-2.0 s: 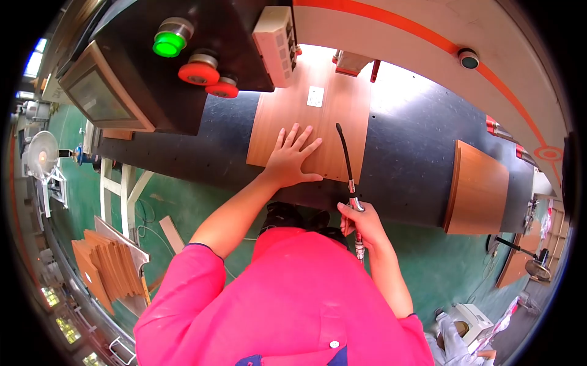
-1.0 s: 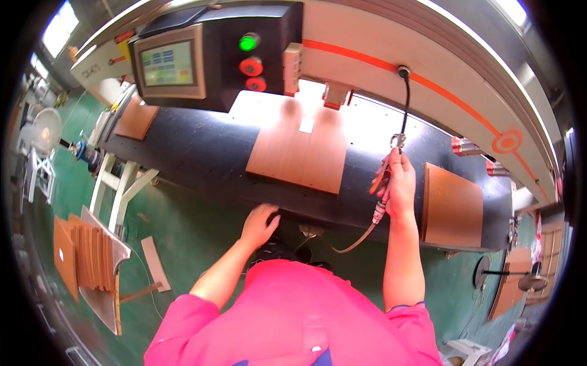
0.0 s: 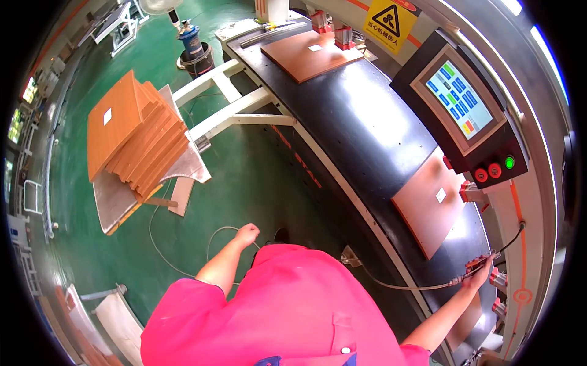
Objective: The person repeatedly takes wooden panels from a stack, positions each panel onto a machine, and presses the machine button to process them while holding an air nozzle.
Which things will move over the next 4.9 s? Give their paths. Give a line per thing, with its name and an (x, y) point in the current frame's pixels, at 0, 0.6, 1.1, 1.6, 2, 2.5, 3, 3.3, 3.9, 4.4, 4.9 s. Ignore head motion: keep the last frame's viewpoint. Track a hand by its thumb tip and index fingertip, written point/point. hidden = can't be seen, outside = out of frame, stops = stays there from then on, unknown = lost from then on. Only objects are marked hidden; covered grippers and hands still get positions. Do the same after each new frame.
air blow gun with black nozzle: (486, 260) (433, 254) (324, 121) (331, 113) (320, 111) (329, 119) (321, 100) (317, 94) (322, 93) (324, 94) (322, 83)
long wooden panel with white label: (310, 53) (310, 53) (304, 43) (308, 55) (300, 62) (299, 53) (301, 49) stops
left hand: (258, 231)/(258, 232) (268, 202)/(269, 204) (303, 78)/(299, 67) (304, 80)/(313, 70) (320, 78)/(302, 70) (304, 67)/(298, 53) (316, 53)/(304, 44) (312, 58)/(308, 47) (313, 59)/(311, 46) unknown
right hand: (495, 255)/(483, 258) (445, 247)/(429, 249) (321, 119)/(317, 133) (329, 110)/(324, 121) (319, 108)/(313, 118) (327, 116)/(321, 125) (317, 98)/(313, 108) (314, 92)/(310, 101) (318, 90)/(315, 99) (320, 91)/(316, 100) (318, 81)/(314, 90)

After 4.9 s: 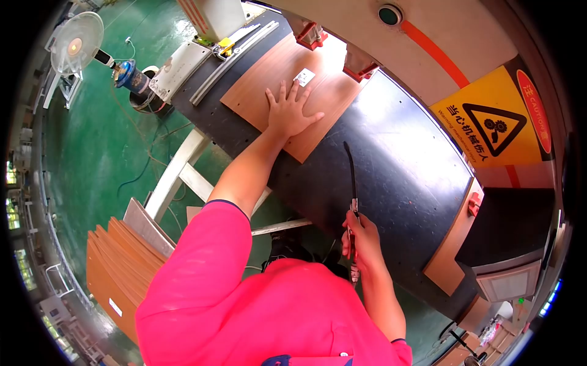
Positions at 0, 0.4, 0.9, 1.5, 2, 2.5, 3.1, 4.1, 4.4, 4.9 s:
air blow gun with black nozzle: (355, 212) (366, 227) (386, 308) (401, 331) (418, 329) (390, 331) (384, 317) (388, 309) (389, 306) (415, 320)
long wooden panel with white label: (294, 94) (295, 95) (315, 116) stops
right hand: (351, 213)/(345, 226) (361, 228)/(354, 237) (382, 308)/(377, 309) (397, 332)/(393, 333) (416, 329)/(411, 329) (385, 332)/(383, 333) (378, 318)/(378, 320) (383, 309)/(384, 311) (383, 306)/(383, 309) (414, 319)/(408, 322)

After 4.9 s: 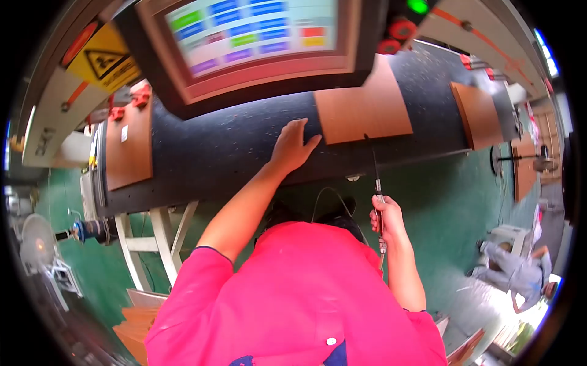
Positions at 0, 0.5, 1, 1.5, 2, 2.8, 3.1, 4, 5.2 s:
air blow gun with black nozzle: (380, 195) (443, 189) (427, 178) (477, 190) (493, 167) (486, 166) (440, 181) (341, 244) (447, 163)
long wooden panel with white label: (361, 102) (380, 106) (393, 152) (465, 143) (488, 129) (482, 117) stops
short wooden panel with white label: (131, 342) (131, 342) (131, 342) (131, 342) (131, 342) (131, 342) (131, 342) (202, 323) (375, 119)
left hand: (316, 138)/(304, 119) (358, 155)/(343, 131) (356, 214)/(342, 201) (424, 155)/(418, 141) (460, 116)/(453, 107) (460, 127)/(452, 128) (301, 278)/(305, 271) outside/(243, 360) (423, 154)/(404, 138)
right hand: (374, 196)/(375, 204) (439, 190)/(440, 195) (424, 189)/(420, 177) (469, 193)/(471, 183) (488, 165)/(489, 166) (479, 166)/(479, 165) (441, 197)/(438, 188) (343, 259)/(344, 251) (442, 170)/(445, 170)

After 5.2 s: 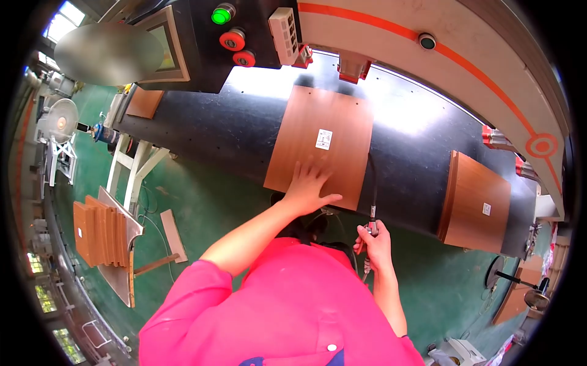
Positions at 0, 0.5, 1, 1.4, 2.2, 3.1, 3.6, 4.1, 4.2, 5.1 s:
air blow gun with black nozzle: (372, 224) (355, 185) (346, 169) (344, 170) (328, 222) (155, 153) (186, 146) (265, 175) (303, 165) (383, 164)
long wooden panel with white label: (145, 102) (145, 102) (145, 102) (145, 102) (145, 102) (145, 102) (142, 91) (144, 119) (148, 126) (162, 173)
short wooden panel with white label: (321, 145) (312, 103) (314, 102) (315, 102) (310, 101) stops
left hand: (337, 195)/(326, 169) (328, 142)/(323, 112) unknown
right hand: (359, 227)/(366, 230) (343, 187)/(350, 190) (333, 170)/(340, 175) (331, 172)/(339, 176) (319, 231)/(323, 225) (153, 157)/(158, 166) (184, 149)/(184, 159) (263, 180)/(260, 182) (303, 165)/(298, 170) (375, 165)/(369, 172)

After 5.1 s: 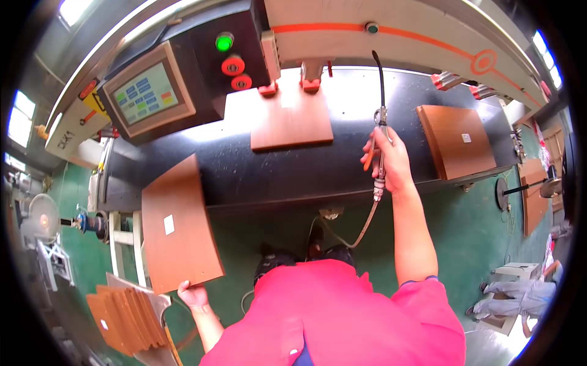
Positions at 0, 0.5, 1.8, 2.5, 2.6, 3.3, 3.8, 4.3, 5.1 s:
air blow gun with black nozzle: (382, 126) (396, 231) (475, 204) (404, 186) (356, 194) (180, 257) (174, 231) (203, 190) (142, 170)
long wooden panel with white label: (176, 226) (268, 216) (472, 137) (438, 130) stops
short wooden panel with white label: (105, 324) (105, 324) (105, 324) (105, 324) (105, 324) (87, 322) (87, 292) (110, 191) (107, 160)
left hand: (187, 284)/(183, 266) (231, 284)/(235, 257) (444, 140)/(432, 141) (337, 210)/(329, 215) (225, 264)/(234, 267) (116, 343)/(123, 346) (126, 346)/(120, 337) (134, 228)/(132, 224) (114, 183)/(109, 184)
right hand: (377, 129)/(373, 138) (387, 235)/(388, 237) (471, 203)/(469, 205) (399, 193)/(395, 193) (355, 203)/(349, 202) (181, 265)/(182, 264) (172, 239)/(177, 240) (197, 195)/(206, 200) (138, 173)/(143, 179)

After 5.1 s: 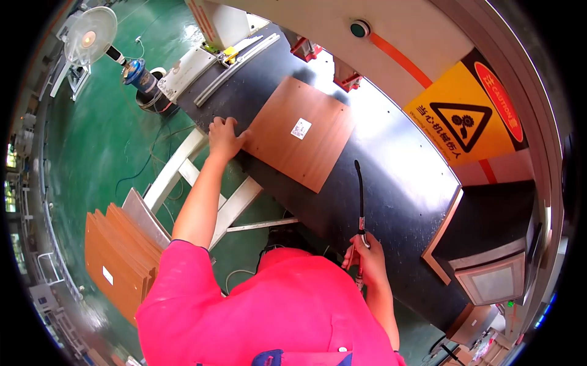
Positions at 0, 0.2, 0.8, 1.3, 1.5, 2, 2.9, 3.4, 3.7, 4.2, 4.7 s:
air blow gun with black nozzle: (362, 234) (358, 227) (347, 213) (341, 205) (339, 203) (339, 206) (374, 276) (381, 295) (385, 309) (386, 321) (409, 326)
short wooden panel with white label: (299, 132) (296, 130) (298, 85) (300, 86) (301, 88) (302, 89) (308, 91) (323, 97) stops
left hand: (250, 134)/(237, 123) (301, 161)/(283, 133) (312, 100)/(296, 77) (314, 101)/(299, 78) (316, 101)/(300, 78) (316, 100)/(299, 78) (311, 107)/(298, 87) (364, 73)/(365, 29) (358, 73)/(362, 34) (359, 204)/(361, 187) (421, 276)/(430, 266)
right hand: (357, 236)/(353, 241) (352, 228)/(349, 234) (341, 214)/(338, 221) (333, 207)/(335, 214) (332, 204)/(334, 211) (332, 207)/(334, 216) (371, 276)/(367, 281) (379, 296)/(374, 299) (382, 310)/(377, 313) (382, 323)/(379, 325) (409, 325)/(402, 327)

